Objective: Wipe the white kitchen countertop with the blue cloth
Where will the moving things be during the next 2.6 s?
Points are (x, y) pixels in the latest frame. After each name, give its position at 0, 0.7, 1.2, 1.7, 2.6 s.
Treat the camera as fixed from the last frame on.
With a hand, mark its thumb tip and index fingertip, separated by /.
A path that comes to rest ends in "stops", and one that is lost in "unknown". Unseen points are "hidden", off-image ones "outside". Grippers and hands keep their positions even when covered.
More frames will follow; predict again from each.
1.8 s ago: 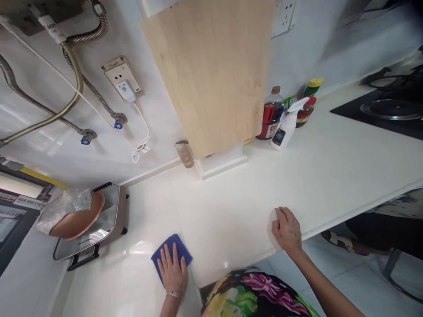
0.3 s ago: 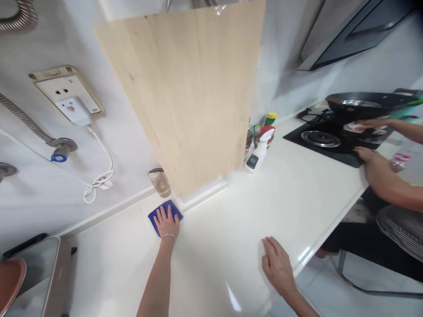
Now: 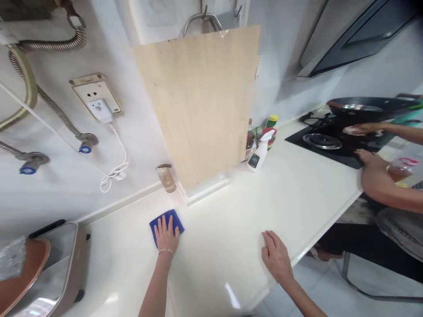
blue cloth: (166, 228) (154, 277) (169, 250) (169, 219) (176, 248)
left hand: (174, 228)/(170, 217) (157, 265)/(150, 253) (183, 240)/(172, 229) (180, 212)/(173, 203) (189, 243)/(181, 227)

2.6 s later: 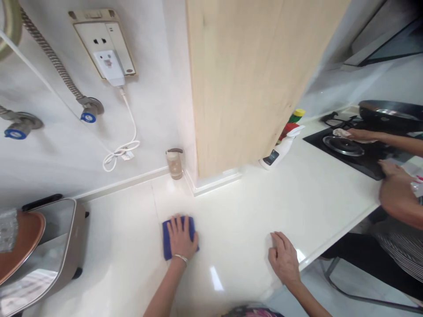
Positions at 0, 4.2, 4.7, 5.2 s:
blue cloth: (180, 237) (262, 187) (275, 240) (291, 236)
right hand: (274, 248)/(272, 233) (254, 188)/(250, 178) (266, 241)/(258, 226) (279, 235)/(277, 218)

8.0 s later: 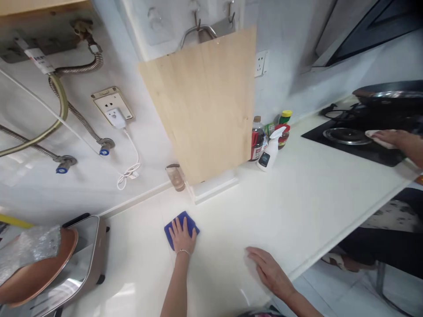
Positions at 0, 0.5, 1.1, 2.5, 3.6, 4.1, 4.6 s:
blue cloth: (181, 230) (155, 238) (189, 272) (175, 235) (176, 226) (197, 261) (177, 241)
left hand: (192, 229)/(184, 218) (165, 238)/(160, 227) (202, 270)/(190, 255) (177, 224)/(171, 220) (189, 220)/(178, 212) (214, 263)/(207, 245) (188, 235)/(183, 223)
right hand: (260, 265)/(247, 255) (259, 266)/(247, 256) (261, 266)/(246, 256) (293, 225)/(288, 215) (293, 223)/(292, 214) (295, 224)/(292, 215) (294, 225)/(294, 217)

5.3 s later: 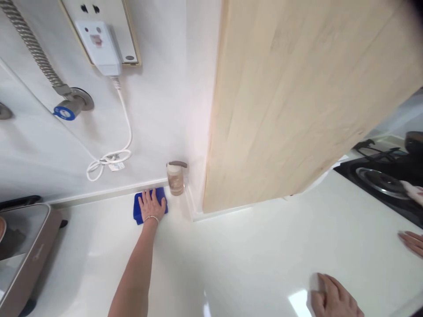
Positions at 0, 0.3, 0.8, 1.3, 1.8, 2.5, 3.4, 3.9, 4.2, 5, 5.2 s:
blue cloth: (150, 205) (149, 205) (156, 245) outside (175, 311) (162, 223) (153, 207) (155, 234) (165, 291) (170, 234) (174, 221)
left hand: (163, 199)/(154, 190) (162, 200)/(152, 191) (171, 236)/(161, 222) outside/(183, 310) outside/(192, 304) (177, 225)/(170, 211) (169, 208)/(161, 197) (173, 237)/(164, 222) (184, 303)/(177, 275) (182, 228)/(174, 215) (184, 215)/(177, 203)

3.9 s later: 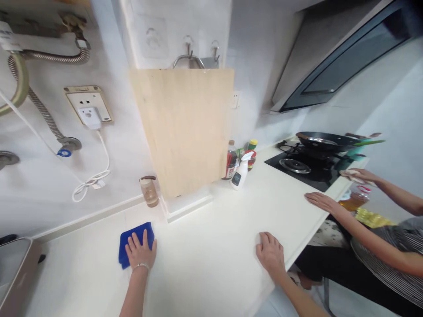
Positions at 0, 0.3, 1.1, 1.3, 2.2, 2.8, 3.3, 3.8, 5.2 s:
blue cloth: (137, 244) (148, 285) (150, 240) (152, 230) (155, 253) (161, 281) (150, 237) (151, 221) (59, 290)
left hand: (152, 243)/(144, 233) (165, 290)/(158, 270) (160, 233)/(152, 224) (161, 222)/(154, 215) (165, 245)/(158, 234) (173, 289)/(169, 265) (162, 239)/(155, 227) (162, 223)/(157, 213) (77, 283)/(67, 275)

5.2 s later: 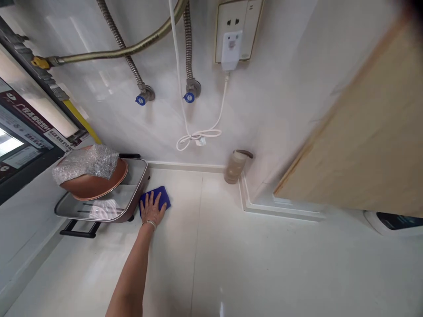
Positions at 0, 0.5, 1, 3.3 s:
blue cloth: (155, 201) (156, 189) (198, 181) (179, 218)
left hand: (164, 204)/(159, 194) (167, 184)/(156, 180) (211, 184)/(202, 174) (193, 225)/(183, 210)

